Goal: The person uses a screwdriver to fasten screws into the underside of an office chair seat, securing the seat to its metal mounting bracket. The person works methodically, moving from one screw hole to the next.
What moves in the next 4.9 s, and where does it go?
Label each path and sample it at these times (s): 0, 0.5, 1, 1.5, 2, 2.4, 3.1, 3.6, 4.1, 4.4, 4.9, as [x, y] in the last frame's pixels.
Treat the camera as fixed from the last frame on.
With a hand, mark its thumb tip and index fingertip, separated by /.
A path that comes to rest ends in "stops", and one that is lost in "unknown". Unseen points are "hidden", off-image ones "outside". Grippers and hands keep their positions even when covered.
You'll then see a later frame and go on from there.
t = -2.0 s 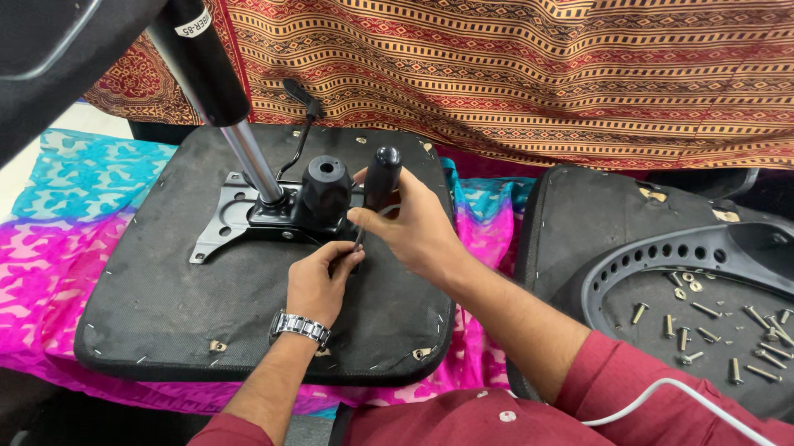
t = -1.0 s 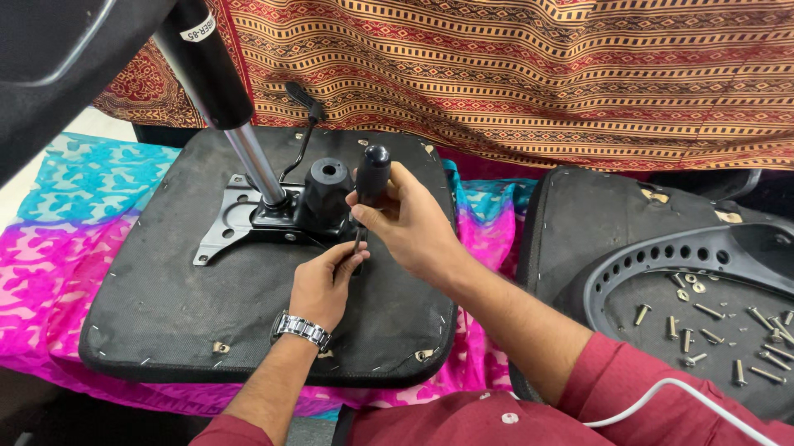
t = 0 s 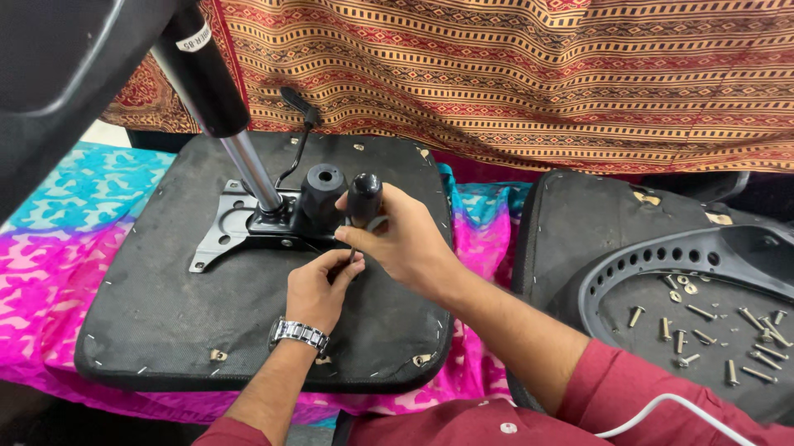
black-handled screwdriver: [361, 214] [365, 200] [378, 206] [378, 202] [382, 202] [381, 201] [380, 203] [381, 208] [364, 207] [371, 212] [366, 202]
right hand: [343, 234]/[347, 206] [354, 219]/[362, 188] [360, 221]/[365, 190] [360, 225]/[371, 185] [359, 219]/[370, 191] [359, 219]/[372, 185] [362, 228]/[368, 188] [358, 233]/[368, 201] [350, 233]/[353, 195] [351, 239]/[359, 211] [351, 230]/[353, 196]

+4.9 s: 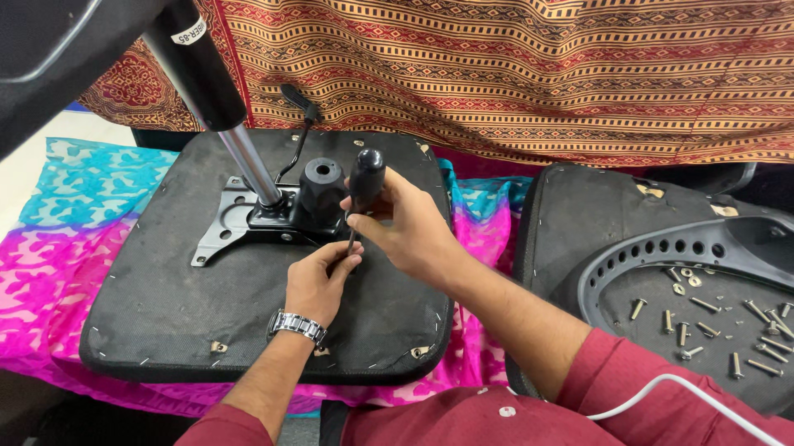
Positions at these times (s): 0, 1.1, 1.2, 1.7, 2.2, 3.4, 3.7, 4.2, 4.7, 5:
right hand: [349, 220]/[350, 187] [349, 224]/[357, 190] [356, 211]/[362, 170] [367, 212]/[372, 167] [354, 219]/[363, 181] [351, 216]/[351, 186] [348, 218]/[351, 182] [351, 221]/[349, 186] [341, 236]/[344, 184] [347, 222]/[346, 176]

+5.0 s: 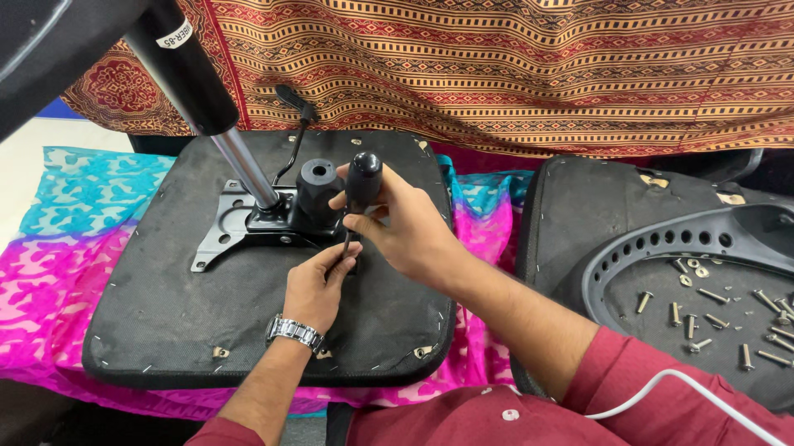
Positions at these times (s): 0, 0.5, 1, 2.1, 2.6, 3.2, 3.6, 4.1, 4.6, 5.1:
black-handled screwdriver: [360, 197] [336, 201] [345, 201] [359, 193] [360, 201] [366, 191] [360, 194] stops
right hand: [344, 222]/[341, 175] [331, 240]/[344, 200] [340, 227]/[346, 196] [343, 226]/[352, 184] [340, 232]/[346, 201] [349, 220]/[351, 175] [344, 222]/[345, 179] [344, 223]/[346, 179] [345, 228]/[348, 185] [346, 225]/[348, 186]

